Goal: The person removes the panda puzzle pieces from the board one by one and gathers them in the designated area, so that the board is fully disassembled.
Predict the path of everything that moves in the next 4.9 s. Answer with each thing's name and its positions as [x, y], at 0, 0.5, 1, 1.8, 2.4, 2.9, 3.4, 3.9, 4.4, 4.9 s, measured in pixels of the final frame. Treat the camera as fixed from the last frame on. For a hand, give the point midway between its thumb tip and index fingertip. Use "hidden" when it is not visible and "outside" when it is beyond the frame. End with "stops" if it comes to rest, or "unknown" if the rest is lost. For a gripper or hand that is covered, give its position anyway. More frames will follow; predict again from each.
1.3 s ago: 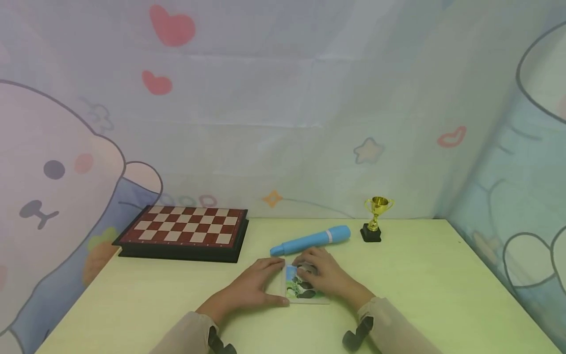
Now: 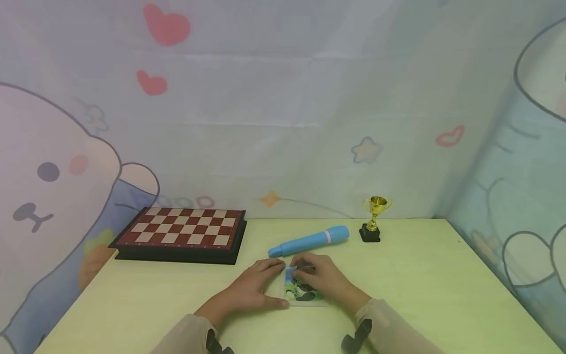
blue sky corner puzzle piece: [291, 270] [323, 260] [336, 261] stops
right hand: [289, 263] [316, 250] [329, 253] [318, 253] [284, 267] [289, 267] [290, 266] stops

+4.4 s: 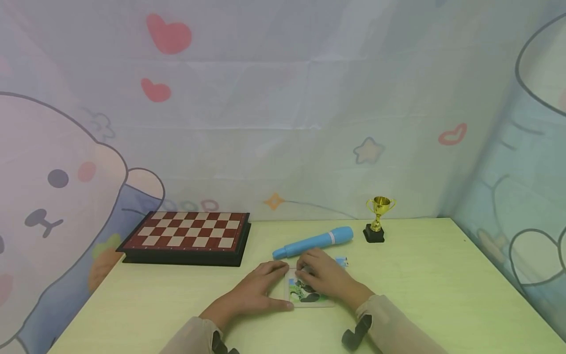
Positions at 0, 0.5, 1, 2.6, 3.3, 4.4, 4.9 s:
panda head puzzle piece: [304, 271] [304, 270] [304, 272] [305, 272] [340, 257] [355, 260] [354, 262]
right hand: [295, 266] [294, 263] [296, 263] [299, 267] [332, 250] [347, 252] [344, 252]

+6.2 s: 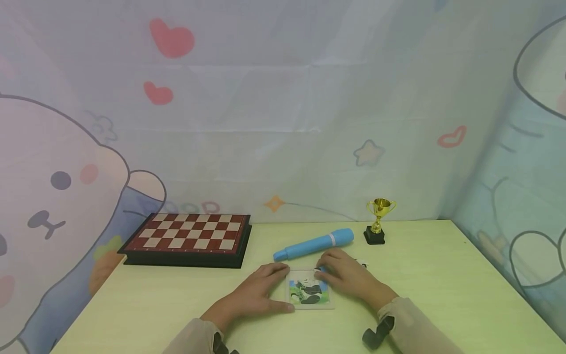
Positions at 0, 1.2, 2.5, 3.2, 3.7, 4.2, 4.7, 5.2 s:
panda ear and sky corner puzzle piece: [320, 272] [325, 269] [341, 263] [376, 262] stops
right hand: [313, 266] [319, 264] [336, 252] [366, 251] [366, 251] [333, 260] [290, 277] [289, 278]

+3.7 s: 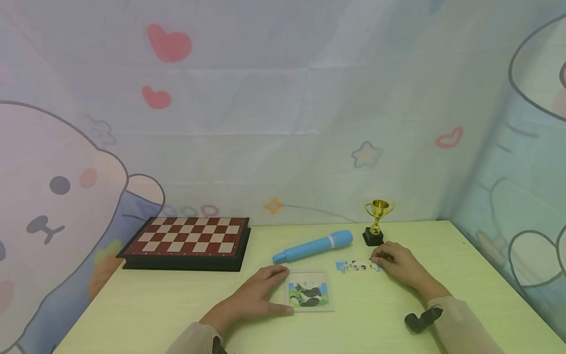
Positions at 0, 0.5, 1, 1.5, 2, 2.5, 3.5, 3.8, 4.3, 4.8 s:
bamboo and sky edge puzzle piece: [294, 288] [294, 288] [294, 287] [293, 287] [293, 287] [292, 285] [295, 283] [318, 271] [343, 274] hidden
right hand: [365, 252] [332, 262] [290, 280] [289, 280] [289, 279] [288, 279] [292, 277] [311, 268] [336, 269] [323, 273]

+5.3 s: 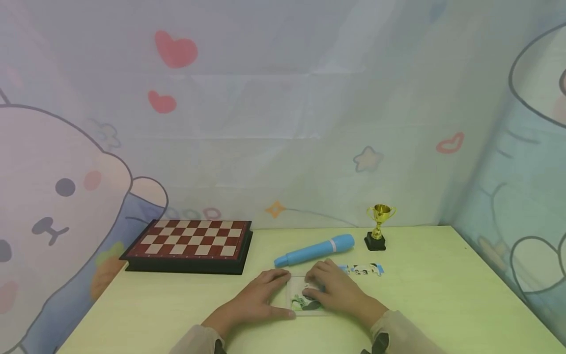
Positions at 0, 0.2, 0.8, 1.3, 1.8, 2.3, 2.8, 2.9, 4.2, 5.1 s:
panda chest puzzle piece: [309, 290] [308, 290] [309, 291] [309, 290] [310, 288] [310, 288] [312, 288] [313, 288] [363, 276] [362, 280]
right hand: [301, 280] [302, 280] [303, 280] [303, 280] [302, 279] [302, 281] [303, 284] [303, 283] [351, 266] [354, 270]

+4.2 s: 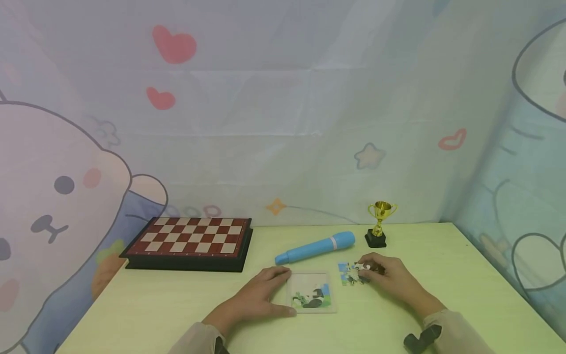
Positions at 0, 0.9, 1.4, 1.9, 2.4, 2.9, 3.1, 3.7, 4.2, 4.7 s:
right hand: [352, 263] [355, 268] [330, 273] [315, 280] [317, 282] [317, 282] [317, 282] [317, 280] [317, 281] [323, 280]

